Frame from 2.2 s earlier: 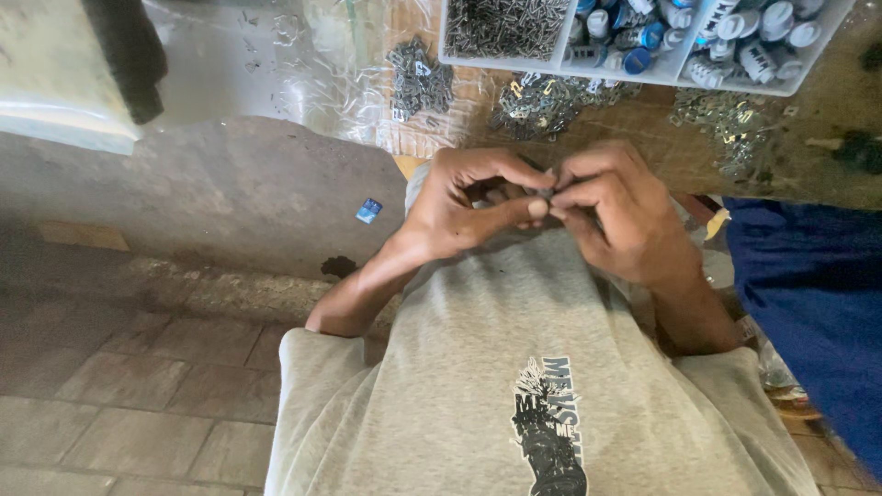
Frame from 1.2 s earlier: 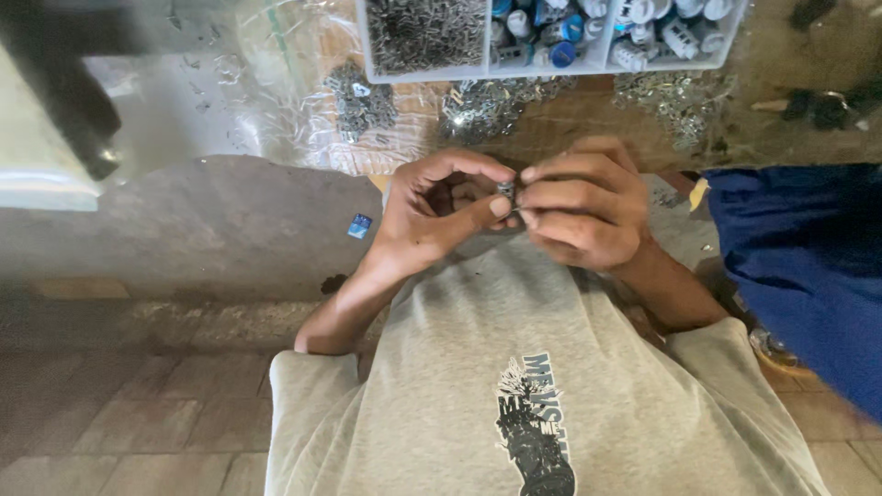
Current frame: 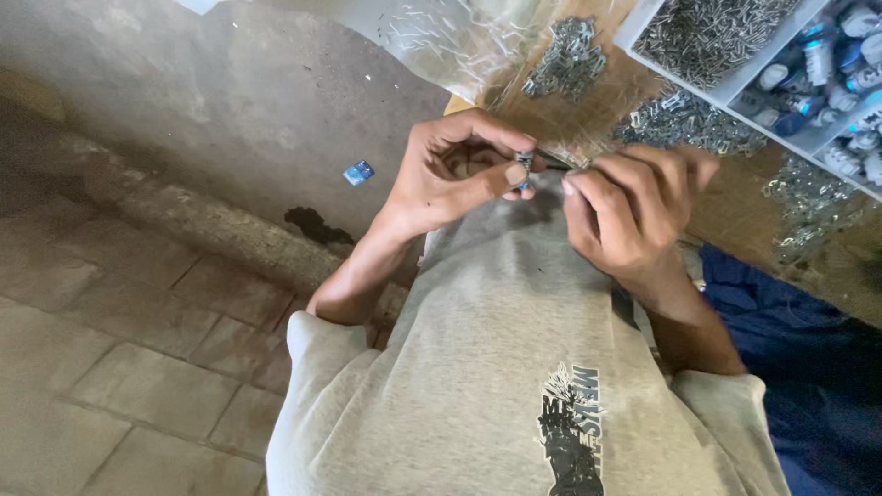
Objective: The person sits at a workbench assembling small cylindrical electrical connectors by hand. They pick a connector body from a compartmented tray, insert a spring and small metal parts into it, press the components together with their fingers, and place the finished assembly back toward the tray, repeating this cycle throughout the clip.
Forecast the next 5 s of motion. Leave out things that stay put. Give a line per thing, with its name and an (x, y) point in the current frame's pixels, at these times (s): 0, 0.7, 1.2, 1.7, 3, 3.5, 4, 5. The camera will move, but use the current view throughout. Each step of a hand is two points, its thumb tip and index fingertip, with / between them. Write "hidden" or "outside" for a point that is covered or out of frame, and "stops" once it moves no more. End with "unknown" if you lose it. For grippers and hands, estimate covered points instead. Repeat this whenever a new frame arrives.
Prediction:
grey cylinder with blue end: (524, 169) (537, 153) (548, 139) (595, 167) (620, 238) outside outside hidden
left hand: (513, 172)/(523, 143) (538, 205)/(551, 186) (544, 151)/(554, 120) (588, 176)/(606, 144) (608, 252)/(636, 220) (602, 253)/(631, 231) (571, 114)/(573, 94) (766, 33)/(801, 36)
right hand: (568, 175)/(572, 175) (553, 196)/(582, 164) (583, 163)/(583, 157) (606, 166)/(616, 172) (679, 263)/(661, 234) (623, 258)/(652, 221) outside outside

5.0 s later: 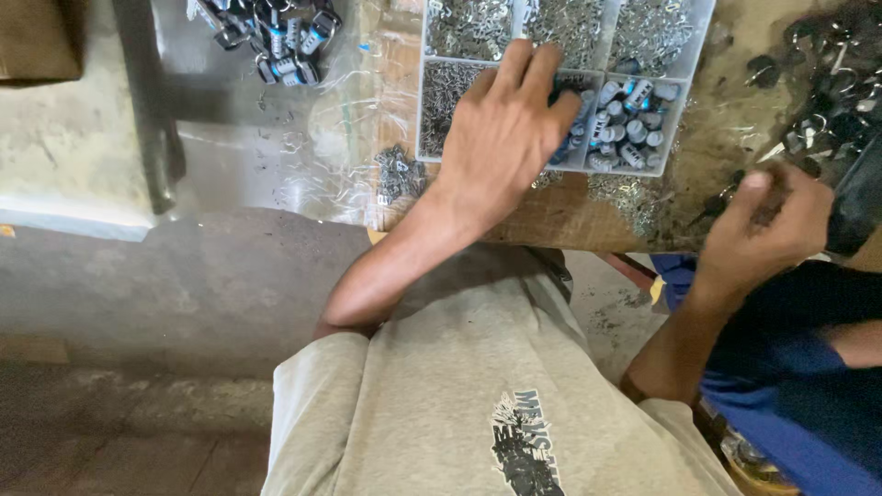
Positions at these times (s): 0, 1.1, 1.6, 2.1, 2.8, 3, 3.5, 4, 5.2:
left hand: (534, 109)/(552, 103) (451, 133)/(450, 100) (466, 144)/(470, 116) (463, 142)/(468, 109) (468, 139)/(471, 111) (465, 138)/(465, 109) (449, 136)/(446, 107) (450, 134)/(446, 101) (462, 139)/(459, 107)
right hand: (747, 171)/(765, 163) (494, 113)/(506, 111) (472, 136)/(495, 129) (484, 129)/(497, 133) (500, 108)/(524, 125) (493, 125)/(508, 126) (483, 119)/(494, 111) (505, 99)/(514, 98) (481, 121)/(497, 120)

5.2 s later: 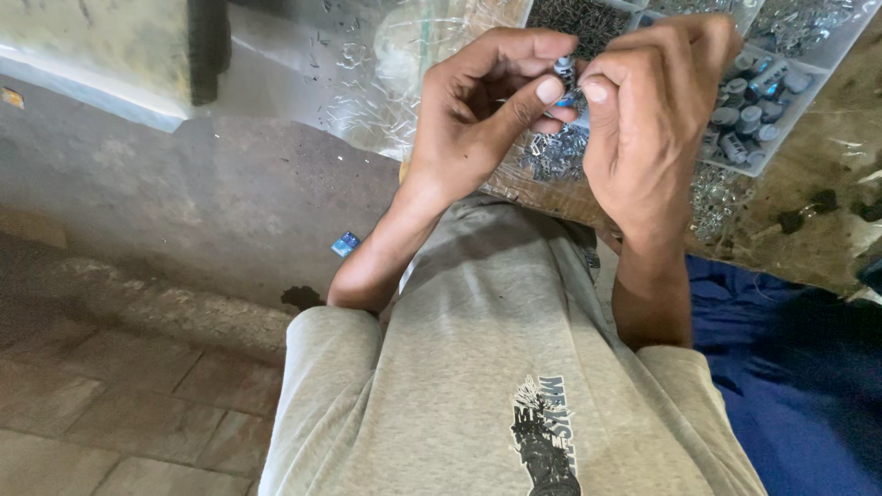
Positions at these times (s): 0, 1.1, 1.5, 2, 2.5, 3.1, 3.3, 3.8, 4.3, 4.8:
grey cylinder with blue end: (565, 81) (562, 87) (560, 100) (558, 99) (522, 92) (554, 89) (558, 98) (552, 91) (482, 155) (549, 244)
left hand: (552, 89)/(558, 50) (542, 96)/(550, 60) (551, 108)/(552, 76) (550, 105)/(557, 68) (511, 99)/(515, 67) (542, 94)/(546, 63) (548, 103)/(554, 73) (531, 91)/(539, 63) (475, 161)/(467, 137) (541, 245)/(548, 220)
right hand: (584, 71)/(597, 75) (594, 85)/(594, 87) (577, 93)/(590, 97) (585, 98)/(587, 96) (581, 80)/(599, 68) (577, 77)/(588, 86) (580, 83)/(590, 93) (726, 119)/(734, 104) (731, 248)/(745, 240) (629, 249)/(652, 235)

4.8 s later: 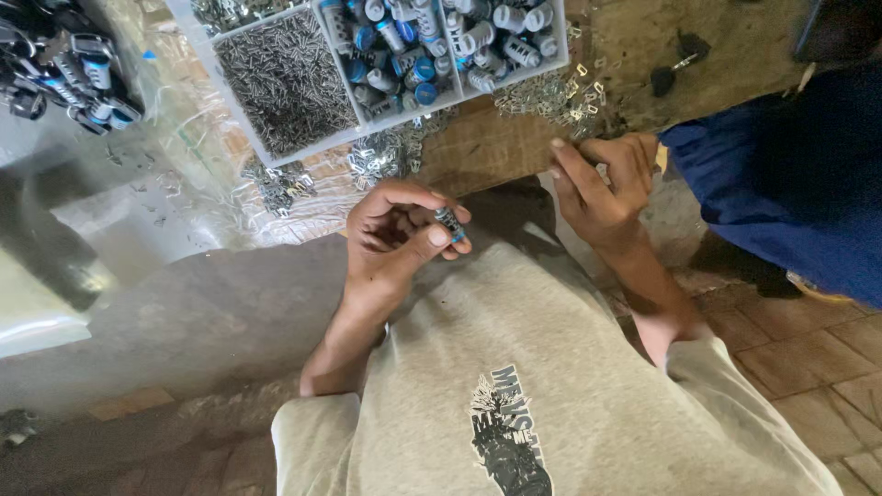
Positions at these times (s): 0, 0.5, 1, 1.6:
grey cylinder with blue end: (449, 225) (479, 220) (475, 213) (426, 237)
left hand: (442, 230)/(434, 203) (470, 230)/(469, 200) (470, 224)/(471, 196) (434, 251)/(428, 229)
right hand: (553, 164)/(560, 141) (531, 182)/(537, 189) (475, 216)/(492, 218) (455, 215)/(441, 166)

